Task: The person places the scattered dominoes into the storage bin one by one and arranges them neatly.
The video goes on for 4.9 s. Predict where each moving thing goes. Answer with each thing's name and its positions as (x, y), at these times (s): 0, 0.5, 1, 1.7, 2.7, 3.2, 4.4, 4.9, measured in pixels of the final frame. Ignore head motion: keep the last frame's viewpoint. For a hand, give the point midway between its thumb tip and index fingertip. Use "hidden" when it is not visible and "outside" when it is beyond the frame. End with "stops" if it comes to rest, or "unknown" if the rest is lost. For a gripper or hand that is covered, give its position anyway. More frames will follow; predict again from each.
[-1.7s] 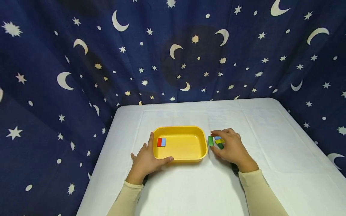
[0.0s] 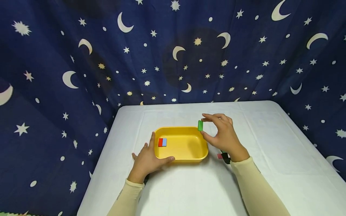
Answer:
light green domino: (201, 126) (182, 124) (169, 122) (166, 124) (161, 133) (165, 140) stops
right hand: (208, 125) (189, 121) (175, 119) (171, 123) (166, 132) (169, 138) stops

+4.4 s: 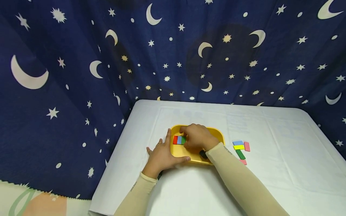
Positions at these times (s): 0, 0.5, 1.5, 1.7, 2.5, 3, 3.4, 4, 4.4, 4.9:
right hand: (188, 139) (187, 139) (196, 132) (201, 129) (227, 128) (247, 136) (249, 137) (252, 138) (253, 140) (254, 143)

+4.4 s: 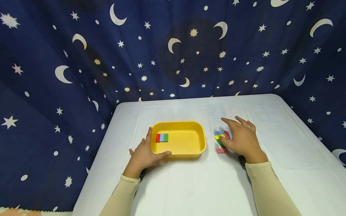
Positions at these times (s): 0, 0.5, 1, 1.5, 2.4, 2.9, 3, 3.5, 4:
right hand: (229, 128) (230, 131) (230, 131) (230, 132) stops

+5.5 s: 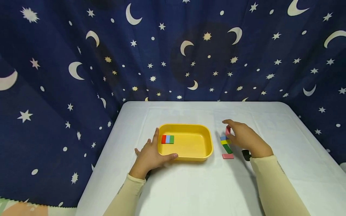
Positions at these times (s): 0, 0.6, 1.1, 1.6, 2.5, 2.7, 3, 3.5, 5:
pink domino: (228, 131) (219, 122) (198, 117) (180, 119) (174, 121) (172, 127) (171, 134) (175, 138) (175, 138)
right hand: (230, 129) (221, 121) (200, 116) (183, 118) (177, 121) (175, 125) (175, 133) (179, 137) (178, 137)

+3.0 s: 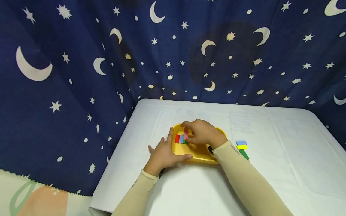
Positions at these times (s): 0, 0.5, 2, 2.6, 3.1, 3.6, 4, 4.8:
pink domino: (186, 134) (190, 139) stops
right hand: (190, 133) (194, 138) (193, 138) (192, 134) (211, 133) (233, 139) (246, 141) (247, 142)

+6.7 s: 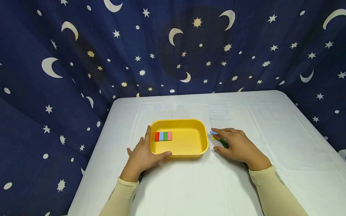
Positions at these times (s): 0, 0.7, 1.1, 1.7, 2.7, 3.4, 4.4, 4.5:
yellow domino: (215, 137) (218, 143) (217, 143) (217, 143) (219, 135) (221, 129) (219, 127) (215, 125)
right hand: (219, 139) (222, 138) (221, 139) (222, 140) (224, 133) (229, 128) (224, 124) (221, 122)

